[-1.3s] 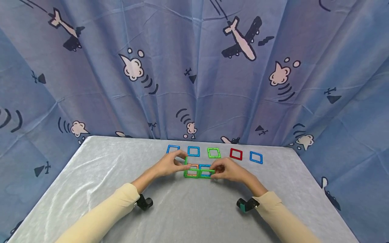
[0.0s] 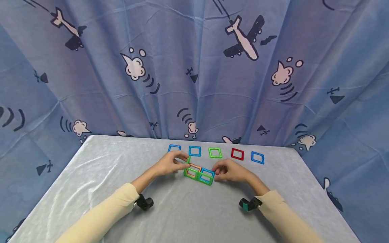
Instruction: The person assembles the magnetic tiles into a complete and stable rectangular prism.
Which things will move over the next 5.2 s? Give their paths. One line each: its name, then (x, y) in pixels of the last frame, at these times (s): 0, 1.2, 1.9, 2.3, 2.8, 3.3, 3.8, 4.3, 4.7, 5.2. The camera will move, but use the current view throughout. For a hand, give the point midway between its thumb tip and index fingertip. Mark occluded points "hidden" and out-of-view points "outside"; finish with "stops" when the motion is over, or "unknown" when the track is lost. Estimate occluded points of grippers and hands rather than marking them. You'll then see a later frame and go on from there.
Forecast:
multicolored magnetic tile assembly: (199, 173) (195, 177) (194, 178) (194, 178) (194, 177) (196, 174) (202, 172) (203, 170) (206, 170) (220, 174)
green square magnetic tile: (205, 179) (189, 185) (187, 185) (187, 185) (187, 184) (187, 171) (193, 166) (195, 163) (198, 164) (213, 167)
left hand: (196, 162) (201, 161) (194, 172) (193, 179) (194, 180) (191, 172) (196, 165) (199, 161) (201, 162) (215, 165)
right hand: (220, 175) (214, 196) (213, 167) (208, 164) (208, 164) (216, 170) (223, 176) (224, 177) (227, 177) (242, 180)

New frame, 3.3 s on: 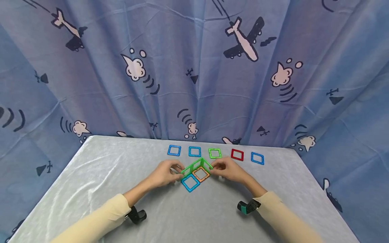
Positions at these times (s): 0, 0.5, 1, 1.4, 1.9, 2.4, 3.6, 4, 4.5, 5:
multicolored magnetic tile assembly: (196, 174) (202, 173) (203, 171) (206, 171) (220, 174) (224, 176) stops
green square magnetic tile: (187, 171) (193, 167) (195, 164) (198, 164) (213, 168) stops
left hand: (191, 173) (196, 166) (199, 162) (201, 162) (215, 165) (207, 165) (172, 158) (176, 153) (180, 154) (179, 156)
right hand: (216, 171) (223, 176) (224, 178) (227, 178) (242, 181) (245, 182) stops

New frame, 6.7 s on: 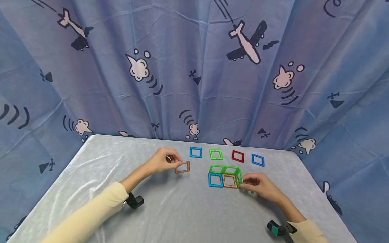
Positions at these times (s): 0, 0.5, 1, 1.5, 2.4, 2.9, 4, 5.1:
blue and brown square magnetic tile: (182, 167) (196, 176) (216, 184) (227, 186) (231, 185) stops
left hand: (189, 163) (203, 172) (223, 180) (234, 182) (240, 182) (241, 183) (237, 183) (237, 184)

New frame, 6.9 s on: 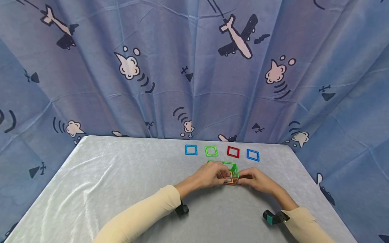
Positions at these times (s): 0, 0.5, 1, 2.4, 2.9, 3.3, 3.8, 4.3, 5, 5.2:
left hand: (234, 179) (234, 179) (235, 179) (188, 169) (184, 164) (194, 156) (197, 152) (198, 154) (194, 150) (192, 148)

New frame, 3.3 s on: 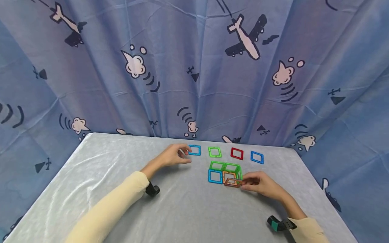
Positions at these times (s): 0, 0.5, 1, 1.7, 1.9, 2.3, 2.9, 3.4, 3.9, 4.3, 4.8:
blue square magnetic tile: (194, 150) (194, 150) (194, 150) (191, 151) (189, 151) (188, 158) (192, 164) (199, 173) (211, 180) (216, 183) (217, 181)
left hand: (198, 157) (201, 152) (201, 155) (198, 150) (196, 149) (196, 154) (199, 160) (207, 169) (218, 175) (225, 178) (226, 177)

